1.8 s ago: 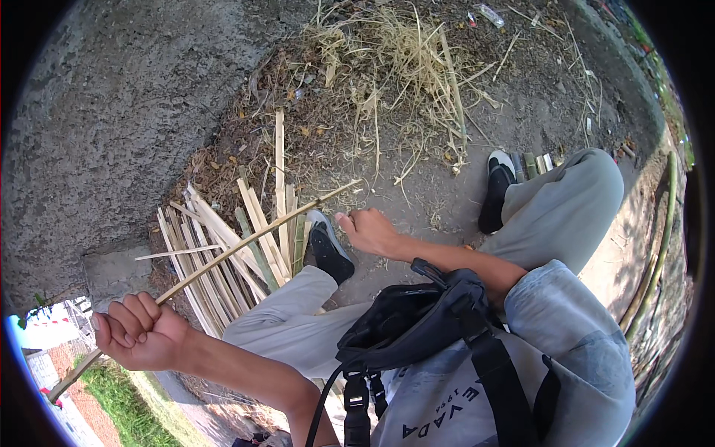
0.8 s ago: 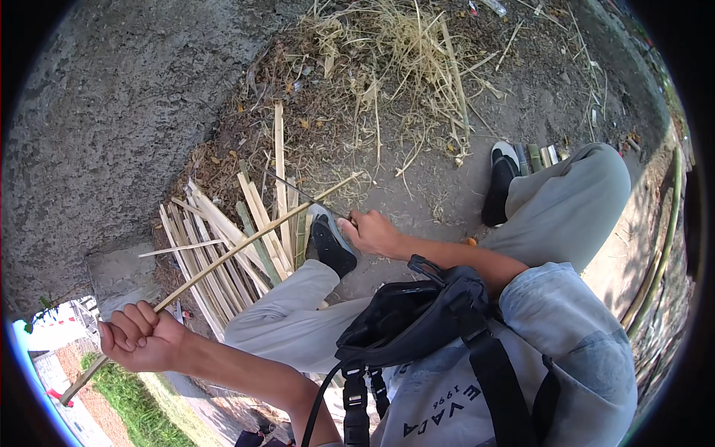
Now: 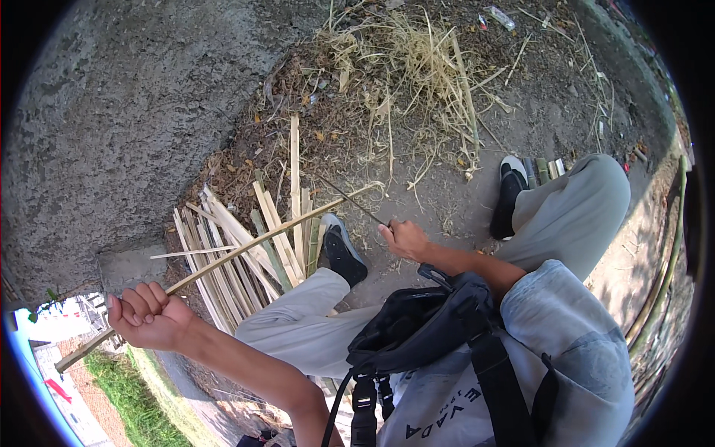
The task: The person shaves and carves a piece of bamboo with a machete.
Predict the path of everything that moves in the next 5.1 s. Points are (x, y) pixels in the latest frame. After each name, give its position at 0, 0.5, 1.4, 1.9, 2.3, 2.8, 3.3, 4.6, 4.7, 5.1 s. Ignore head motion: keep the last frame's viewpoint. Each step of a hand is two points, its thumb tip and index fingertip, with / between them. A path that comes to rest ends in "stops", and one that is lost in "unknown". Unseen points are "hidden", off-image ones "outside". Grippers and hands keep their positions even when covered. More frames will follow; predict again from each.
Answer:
long split bamboo strip: (229, 257) (227, 257) (234, 250) (225, 258) (219, 254) (222, 251) (212, 224) (209, 203) (209, 205) (211, 196)
dark-bladed machete: (357, 205) (393, 201) (372, 202) (341, 208) (346, 212) (351, 213) (393, 195) (390, 200) (390, 203) (371, 196)
left hand: (110, 293)/(138, 323) (112, 290)/(140, 319) (116, 298)/(130, 309) (116, 310)/(131, 316) (116, 304)/(131, 311) (114, 305)/(130, 309) (101, 248)/(120, 264) (98, 205)/(115, 224) (98, 206)/(114, 225) (106, 183)/(119, 208)
right hand: (386, 221)/(396, 228) (400, 215)/(411, 226) (389, 217)/(401, 228) (380, 222)/(393, 231) (382, 229)/(393, 237) (383, 228)/(392, 236) (400, 210)/(401, 231) (406, 215)/(417, 229) (406, 217)/(417, 230) (391, 205)/(396, 224)

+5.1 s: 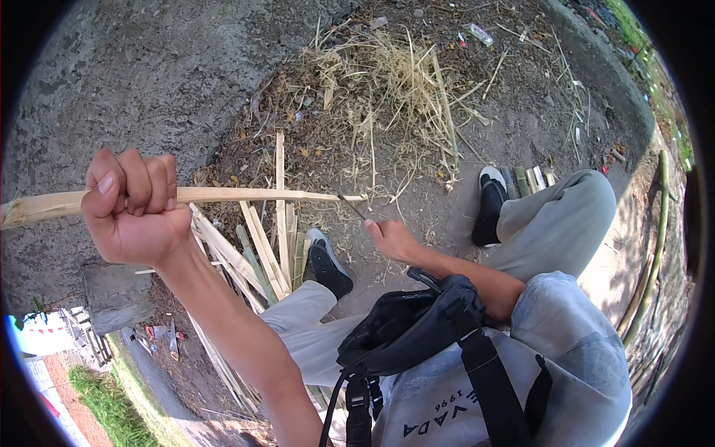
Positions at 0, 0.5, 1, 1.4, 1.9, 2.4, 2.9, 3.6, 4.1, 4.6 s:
long split bamboo strip: (210, 194) (212, 209) (213, 208) (209, 207) (211, 203) (223, 226) (215, 230) (208, 236) (206, 228) (213, 254)
dark-bladed machete: (354, 209) (374, 216) (380, 216) (351, 216) (365, 208) (366, 213) (381, 219) (382, 220) (380, 214) (389, 217)
left hand: (109, 173)/(118, 202) (95, 207)/(106, 228) (98, 209)/(111, 232) (97, 202)/(108, 225) (101, 197)/(111, 220) (100, 245)/(109, 260) (99, 247)/(109, 265) (103, 245)/(113, 262) (100, 236)/(110, 255) (94, 287)/(112, 304)
right hand: (374, 216)/(380, 235) (389, 230)/(400, 244) (390, 226)/(400, 238) (376, 232)/(385, 242) (382, 227)/(391, 243) (384, 233)/(394, 247) (390, 237)/(400, 249) (391, 233)/(400, 249) (394, 230)/(404, 243) (403, 230)/(412, 241)

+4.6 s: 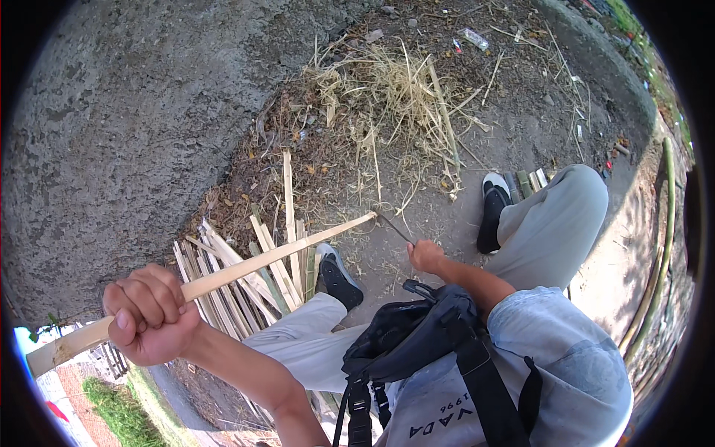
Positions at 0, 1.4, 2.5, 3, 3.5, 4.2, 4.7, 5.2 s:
long split bamboo strip: (223, 276) (290, 360) (239, 379) (235, 373) (211, 314) (204, 333) (233, 371) (230, 381)
dark-bladed machete: (395, 229) (395, 156) (396, 152) (392, 155) (405, 196) (387, 228) (409, 162) (404, 174)
left hand: (118, 307)/(134, 321) outside unknown
right hand: (409, 241)/(419, 251) (396, 201)/(404, 201) (410, 193)/(419, 193) (413, 191)/(422, 189) (411, 221)/(421, 216) (398, 236)/(416, 241) (412, 174)/(420, 191) (411, 192)/(430, 200)

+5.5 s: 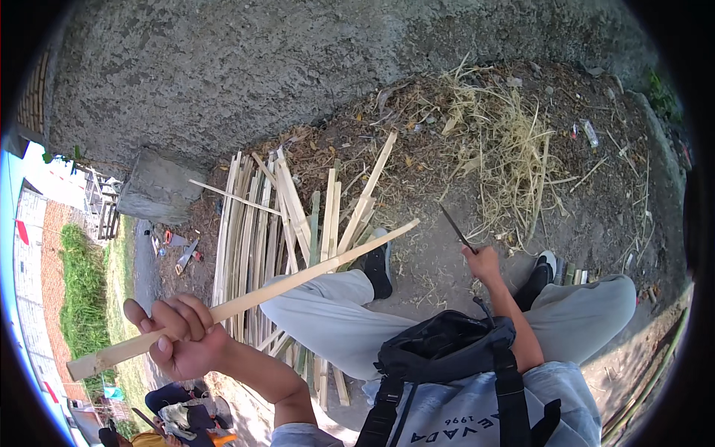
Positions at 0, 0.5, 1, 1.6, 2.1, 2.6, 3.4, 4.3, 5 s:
long split bamboo strip: (251, 299) (286, 154) (313, 139) (323, 166) (326, 207) (325, 212) (315, 226) (322, 224) (333, 231)
dark-bladed machete: (458, 231) (474, 213) (477, 213) (463, 227) (434, 237) (439, 243) (447, 249) (420, 239) (419, 244)
left hand: (161, 334)/(147, 321) (281, 121)/(263, 108) (311, 107)/(298, 96) (243, 141)/(281, 139) (215, 186)/(255, 204) (206, 195)/(249, 206) (211, 228)/(244, 213) (219, 230)/(257, 215) (231, 243)/(269, 221)
right hand: (465, 244)/(473, 260) (475, 239)/(476, 243) (477, 241)/(477, 244) (462, 246)/(468, 254) (442, 258)/(452, 264) (449, 264)/(454, 278) (449, 264)/(456, 273) (432, 256)/(435, 267) (429, 259)/(431, 269)

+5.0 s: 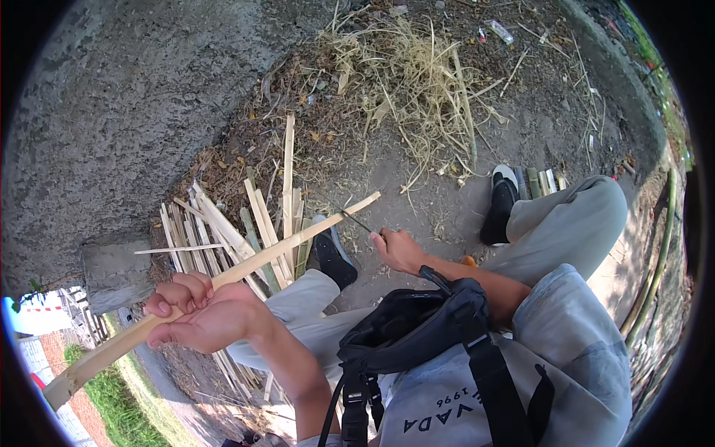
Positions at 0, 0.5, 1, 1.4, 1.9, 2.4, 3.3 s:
long split bamboo strip: (229, 277) (235, 278) (235, 271) (226, 266) (218, 253) (230, 264) (241, 272)
dark-bladed machete: (355, 220) (365, 215) (359, 205) (383, 207) (340, 222) (312, 231) (330, 216)
left hand: (145, 342)/(166, 301) (152, 348)/(174, 304) (142, 335)/(165, 293) (131, 323)/(152, 286) (126, 293)/(146, 273) (137, 316)/(156, 288) (148, 340)/(167, 305)
right hand: (371, 232)/(381, 239) (375, 225)/(386, 232) (376, 223)/(387, 231) (393, 223)/(403, 232) (360, 231)/(371, 239) (353, 247)/(367, 249) (358, 238)/(364, 242)

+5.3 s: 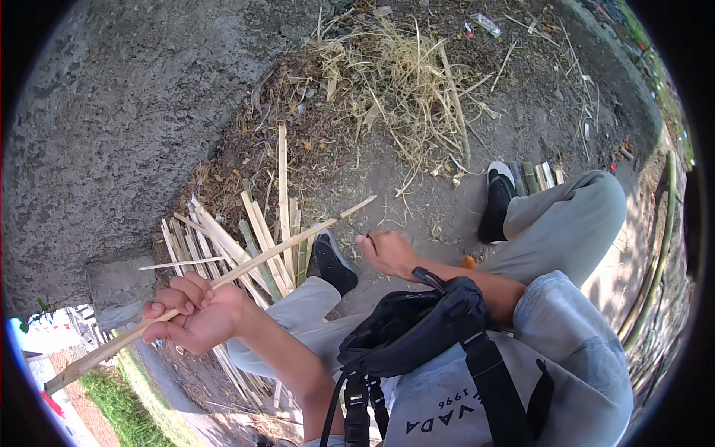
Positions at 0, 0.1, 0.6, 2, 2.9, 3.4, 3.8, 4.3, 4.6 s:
long split bamboo strip: (227, 278) (225, 278) (209, 273) (212, 273) (216, 256) (207, 235) (222, 255) (222, 262) (221, 273)
dark-bladed machete: (344, 221) (304, 236) (312, 232) (330, 225) (341, 221) (331, 217) (326, 224) (309, 232) (376, 212)
left hand: (143, 336)/(156, 301) (141, 336)/(155, 300) (127, 313)/(158, 295) (132, 293)/(162, 285) (170, 239)/(182, 238) (166, 242)/(166, 220) (152, 263)/(175, 244) (157, 267)/(192, 270) (171, 261)/(211, 266)
right hand: (371, 234)/(382, 240) (351, 254)/(357, 252) (359, 247)/(365, 247) (362, 247)/(371, 247) (366, 236)/(380, 243) (365, 238)/(376, 244) (357, 242)/(370, 247) (350, 248)/(365, 251) (387, 230)/(397, 237)

